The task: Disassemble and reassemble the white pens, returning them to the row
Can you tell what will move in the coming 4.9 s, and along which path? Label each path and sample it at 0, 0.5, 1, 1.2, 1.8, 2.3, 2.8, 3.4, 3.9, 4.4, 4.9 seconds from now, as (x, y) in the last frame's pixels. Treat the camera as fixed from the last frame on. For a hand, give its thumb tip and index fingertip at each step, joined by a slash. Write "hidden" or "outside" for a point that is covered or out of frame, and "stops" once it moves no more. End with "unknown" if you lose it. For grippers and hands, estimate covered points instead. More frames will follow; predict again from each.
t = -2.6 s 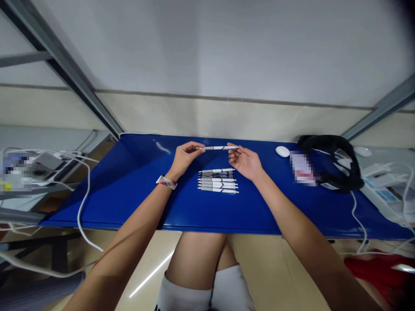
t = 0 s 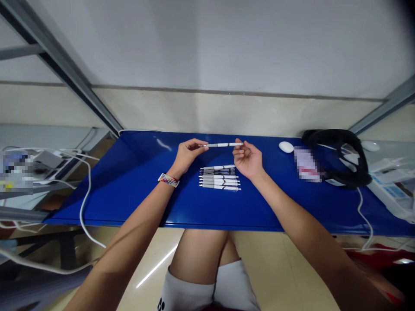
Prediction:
white pen with grey grip: (224, 145) (224, 145) (224, 145) (225, 145) (225, 145) (225, 145) (225, 145) (220, 151) (218, 163) (219, 165) (218, 168)
left hand: (209, 148)/(207, 144) (210, 148)/(208, 145) (211, 149)/(209, 145) (211, 149)/(209, 145) (211, 149)/(209, 145) (211, 149)/(209, 145) (211, 149)/(209, 145) (210, 152)/(209, 150) (209, 161)/(211, 164) (209, 162)/(210, 165) (205, 153)/(210, 151)
right hand: (242, 142)/(238, 140) (242, 142)/(239, 139) (243, 142)/(240, 139) (245, 142)/(240, 139) (243, 143)/(242, 139) (243, 142)/(241, 140) (243, 142)/(242, 140) (233, 151)/(231, 150) (233, 161)/(231, 162) (233, 162)/(231, 163) (233, 161)/(230, 153)

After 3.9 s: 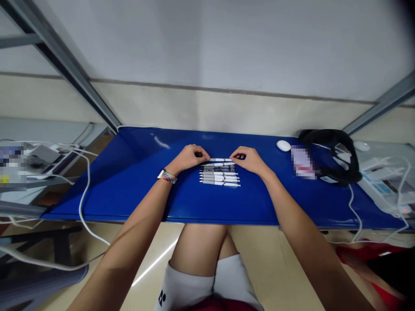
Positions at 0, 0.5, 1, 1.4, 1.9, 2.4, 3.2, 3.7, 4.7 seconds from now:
white pen with grey grip: (220, 183) (220, 183) (220, 183) (220, 183) (220, 183) (218, 188) (222, 201) (222, 144) (217, 144)
left hand: (209, 158)/(210, 161) (209, 159)/(210, 162) (205, 150)/(210, 148) (207, 153)/(213, 154) (203, 157)/(212, 160) (195, 155)/(202, 158) (200, 154)/(204, 159) (217, 144)/(217, 144) (210, 144)/(207, 145)
right hand: (232, 158)/(230, 160) (233, 159)/(230, 160) (233, 158)/(230, 151) (232, 160)/(227, 154) (231, 164)/(225, 159) (223, 187)/(218, 189) (229, 200)/(229, 200) (230, 145)/(230, 143) (229, 145)/(228, 143)

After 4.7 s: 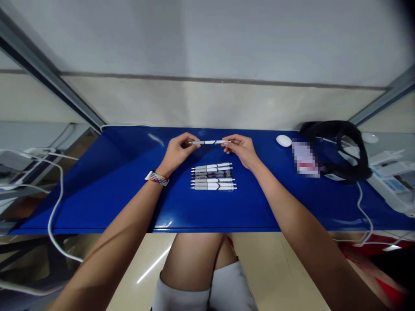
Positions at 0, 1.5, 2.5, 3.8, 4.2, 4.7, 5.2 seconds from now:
left hand: (201, 143)/(200, 144) (191, 138)/(192, 141) (191, 138)/(192, 145) (197, 142)/(198, 136) (200, 146)/(198, 145) (199, 144)/(198, 140) (199, 143)/(197, 138)
right hand: (223, 143)/(223, 141) (234, 134)/(234, 137) (239, 132)/(239, 137) (223, 142)/(223, 142) (223, 142)/(223, 141) (231, 136)/(225, 133) (233, 135)/(226, 133)

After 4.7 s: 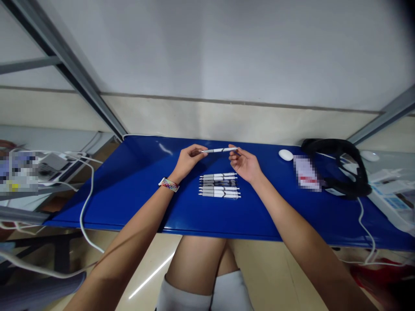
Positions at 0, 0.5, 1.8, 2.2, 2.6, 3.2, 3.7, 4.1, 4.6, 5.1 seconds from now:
right hand: (237, 149)/(231, 146) (239, 149)/(232, 146) (239, 149)/(238, 147) stops

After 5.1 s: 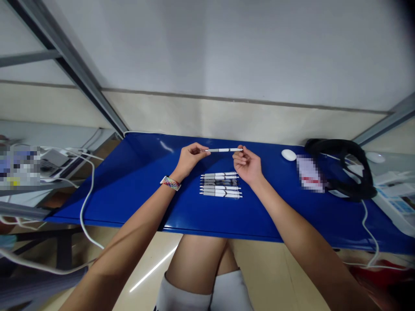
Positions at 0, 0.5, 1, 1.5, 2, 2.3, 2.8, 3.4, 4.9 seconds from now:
white pen with grey grip: (224, 150) (225, 151) (225, 150) (224, 149) (222, 159) (221, 169) stops
left hand: (212, 153)/(208, 151) (212, 153)/(208, 151) (211, 153)/(208, 151) (211, 153)/(207, 151) (212, 159)/(213, 160) (213, 166)/(213, 171) (211, 169)/(212, 172) (210, 170)/(211, 173) (207, 157)/(210, 160)
right hand: (241, 146)/(243, 147) (241, 143)/(242, 147) (243, 140)/(240, 145) (244, 141)/(238, 144) (232, 161)/(231, 159) (232, 168)/(231, 169) (233, 170)/(231, 171) (232, 171)/(231, 172) (229, 195)/(225, 195)

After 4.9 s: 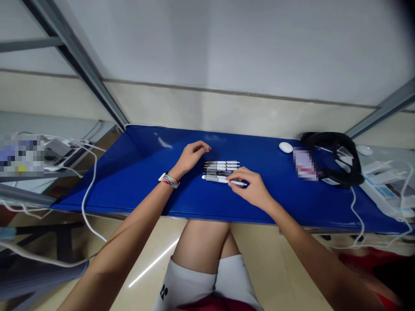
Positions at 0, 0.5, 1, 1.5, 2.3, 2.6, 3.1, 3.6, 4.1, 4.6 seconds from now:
white pen with grey grip: (224, 180) (225, 142) (221, 145) (222, 145) (221, 146) (222, 146) (222, 144) (222, 142) stops
left hand: (209, 147)/(211, 150) (219, 142)/(219, 141) (215, 145)/(214, 144) (213, 146)/(212, 146) (212, 142)/(210, 147) (212, 139)/(210, 149) (213, 142)/(212, 144) (211, 139)/(209, 147) (208, 139)/(208, 138) (207, 137)/(206, 142)
right hand: (231, 182)/(227, 181) (231, 141)/(232, 141) (234, 145)/(234, 144) (233, 145)/(233, 145) (232, 147)/(232, 144) (232, 146)/(232, 144) (233, 145)/(234, 143) (235, 143)/(235, 142) (240, 140)/(239, 140) (244, 139)/(244, 139)

